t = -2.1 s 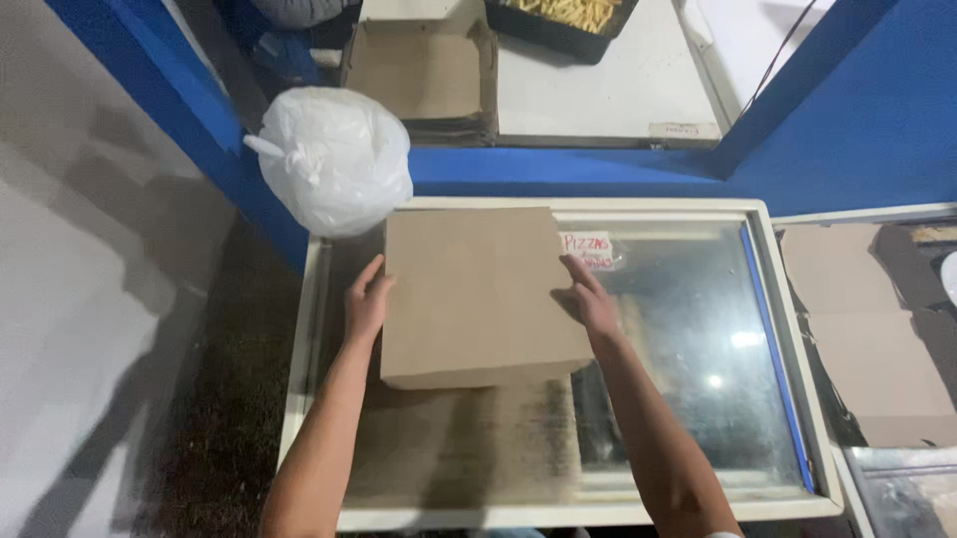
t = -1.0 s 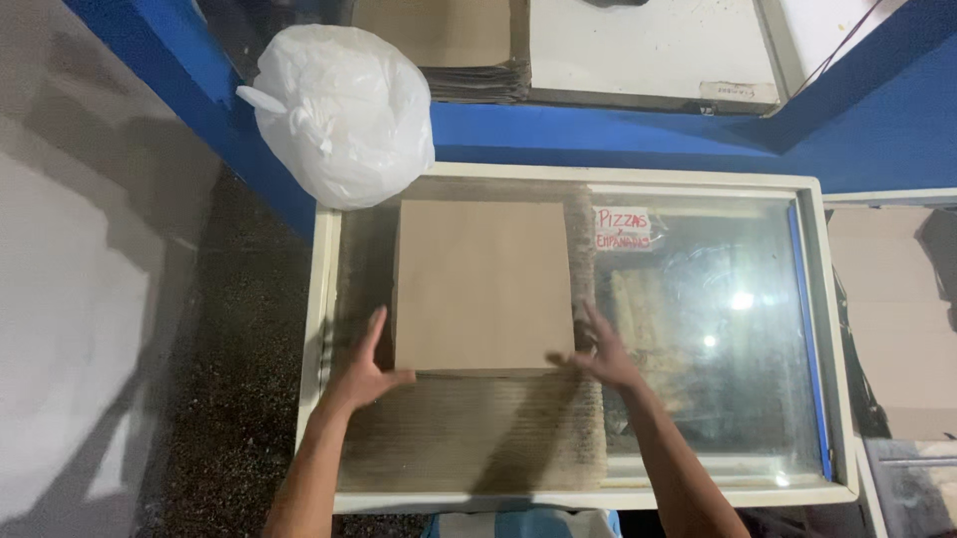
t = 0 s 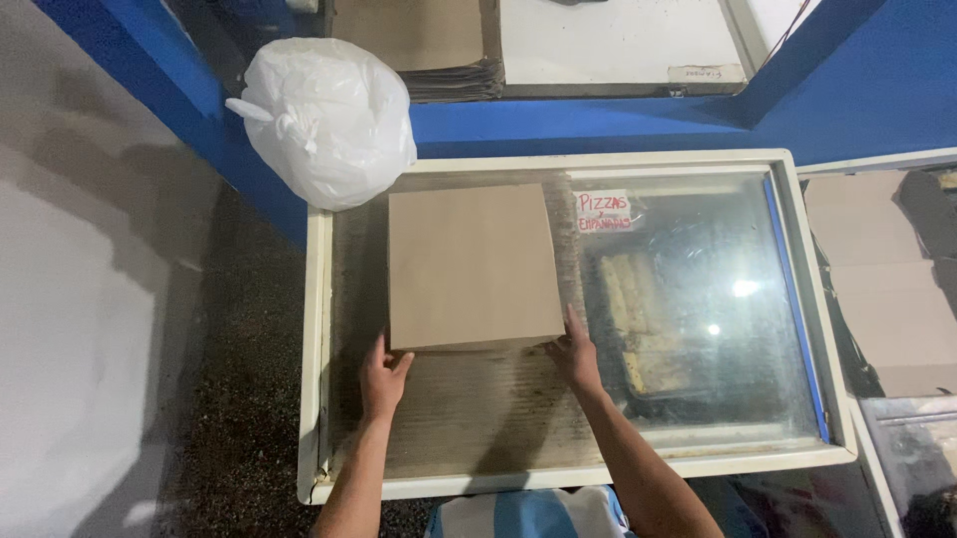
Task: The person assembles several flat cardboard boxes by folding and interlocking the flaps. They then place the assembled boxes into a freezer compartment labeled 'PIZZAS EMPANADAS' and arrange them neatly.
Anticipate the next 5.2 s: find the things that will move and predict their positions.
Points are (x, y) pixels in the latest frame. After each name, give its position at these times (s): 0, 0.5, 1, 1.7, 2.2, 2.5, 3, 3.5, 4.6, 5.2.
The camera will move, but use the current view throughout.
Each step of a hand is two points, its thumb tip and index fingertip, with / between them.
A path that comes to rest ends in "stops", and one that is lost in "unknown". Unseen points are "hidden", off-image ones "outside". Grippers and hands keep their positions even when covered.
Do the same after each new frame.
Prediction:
left hand: (408, 356)/(380, 328) (419, 351)/(389, 341) (400, 335)/(395, 349) (404, 341)/(399, 350) (407, 345)/(402, 352) (405, 347)/(403, 357) (393, 341)/(393, 354) (392, 343)/(381, 353) (589, 426)/(579, 444) outside
right hand: (547, 344)/(571, 304) (542, 344)/(546, 309) (542, 330)/(550, 318) (546, 336)/(552, 342) (550, 338)/(553, 340) (551, 338)/(551, 345) (553, 343)/(551, 354) (548, 350)/(561, 341) (713, 494)/(721, 519) outside

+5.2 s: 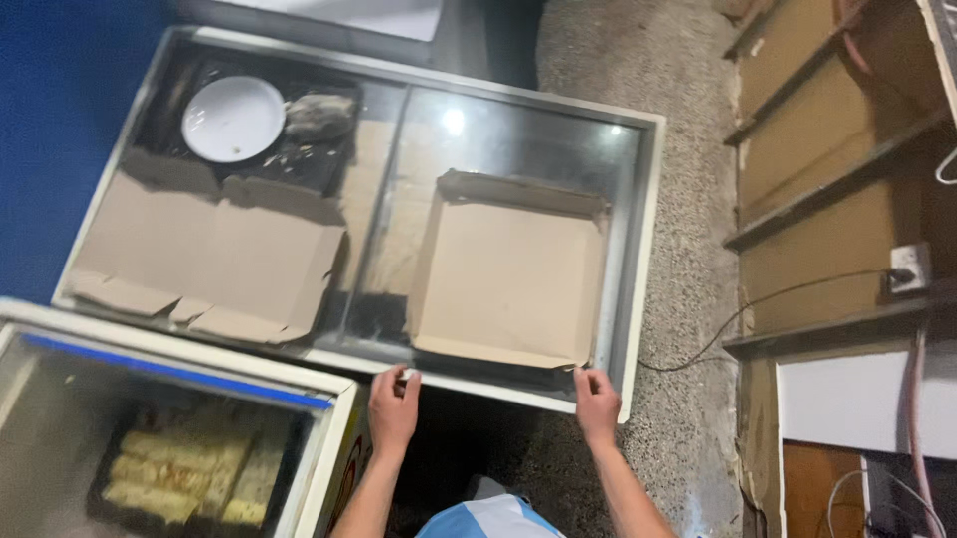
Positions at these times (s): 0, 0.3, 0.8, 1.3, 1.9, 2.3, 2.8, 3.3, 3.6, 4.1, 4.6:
open brown cardboard pizza tray: (510, 275) (509, 279) (507, 277) (384, 332) (187, 520) (157, 531) outside outside stops
left hand: (413, 378)/(407, 372) (426, 337)/(414, 328) (407, 333)/(407, 332) (299, 453)/(281, 435) outside outside (280, 501)/(273, 498) (283, 494)/(284, 495) (283, 495)/(283, 498) (285, 497)/(285, 499) (275, 503)/(279, 504)
right hand: (577, 373)/(575, 381) (580, 347)/(589, 339) (591, 345)/(590, 337) (501, 361)/(500, 352) (303, 460)/(301, 449) (288, 468)/(286, 456) (302, 474)/(275, 469) (291, 470)/(291, 466) (288, 471)/(287, 469) stops

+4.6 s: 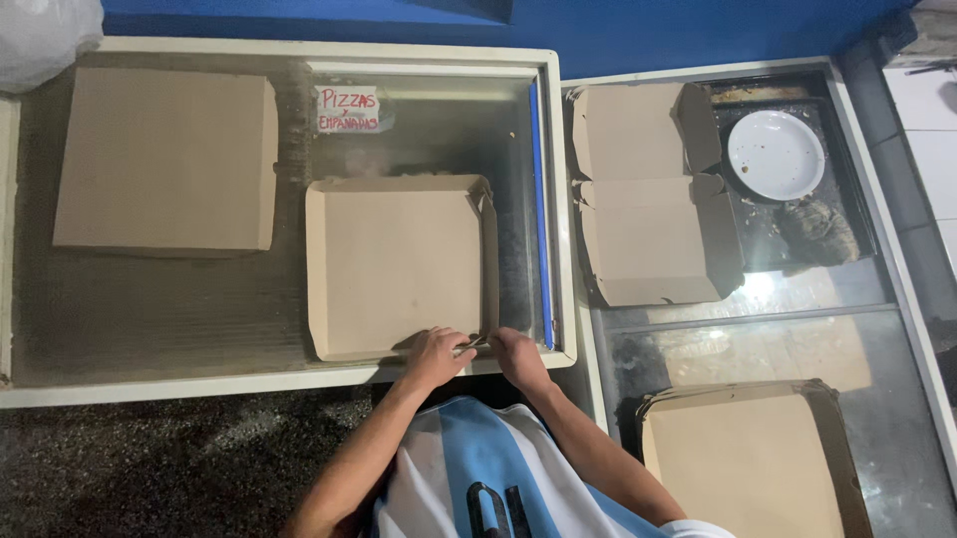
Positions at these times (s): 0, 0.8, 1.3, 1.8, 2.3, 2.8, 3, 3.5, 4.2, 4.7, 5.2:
open brown cardboard pizza tray: (401, 267) (399, 267) (401, 265) (414, 253) (418, 256) (417, 251) (417, 251) (420, 249) (423, 258) (431, 259) (429, 263)
left hand: (475, 345)/(470, 343) (452, 341)/(458, 332) (314, 357)/(333, 337) (354, 339)/(347, 335) (384, 345)/(373, 346) (384, 342)/(372, 352) (383, 342)/(371, 352) (365, 346)/(370, 333) (393, 339)/(394, 344) (352, 326)/(350, 321) (370, 324)/(366, 325)
right hand: (489, 341)/(489, 340) (489, 350)/(489, 335) (425, 359)/(428, 355) (444, 344)/(447, 335) (383, 379)/(389, 374) (388, 368)/(393, 366) (390, 364)/(393, 363) (395, 367)/(397, 368) (428, 359)/(426, 343) (431, 356)/(431, 343) (348, 360)/(352, 350)

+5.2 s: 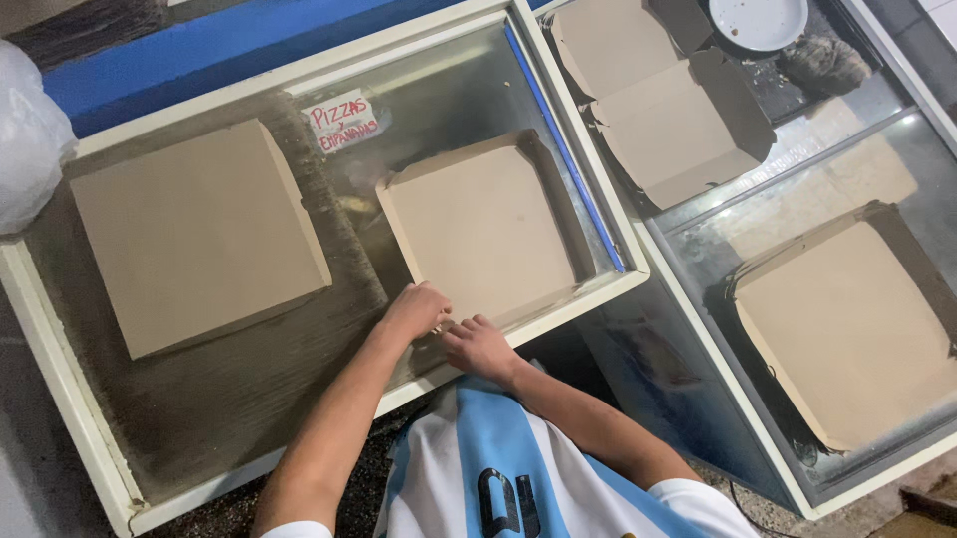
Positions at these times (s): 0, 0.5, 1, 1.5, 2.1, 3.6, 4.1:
open brown cardboard pizza tray: (483, 235) (483, 232) (485, 229) (474, 222) (488, 227) (499, 226) (498, 222)
left hand: (450, 313)/(446, 316) (450, 313)/(452, 312) (440, 299)/(448, 297) (421, 300)/(426, 298) (491, 317)/(495, 314) (467, 319)/(465, 317) (467, 316)/(462, 295)
right hand: (448, 353)/(449, 342) (454, 341)/(455, 338) (457, 338)/(460, 333) (489, 329)/(489, 325) (530, 309)/(525, 308) (484, 335)/(486, 335) (504, 334)/(506, 320)

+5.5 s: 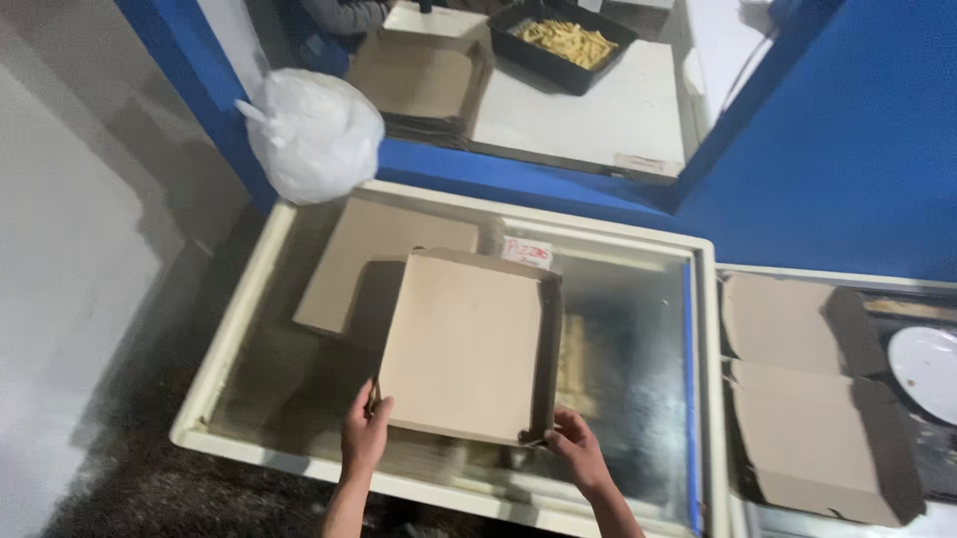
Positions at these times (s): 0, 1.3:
open brown cardboard pizza tray: (470, 347) (373, 270)
left hand: (388, 400)/(376, 380) (285, 301)/(285, 301)
right hand: (548, 433)/(546, 415) (433, 322)/(451, 310)

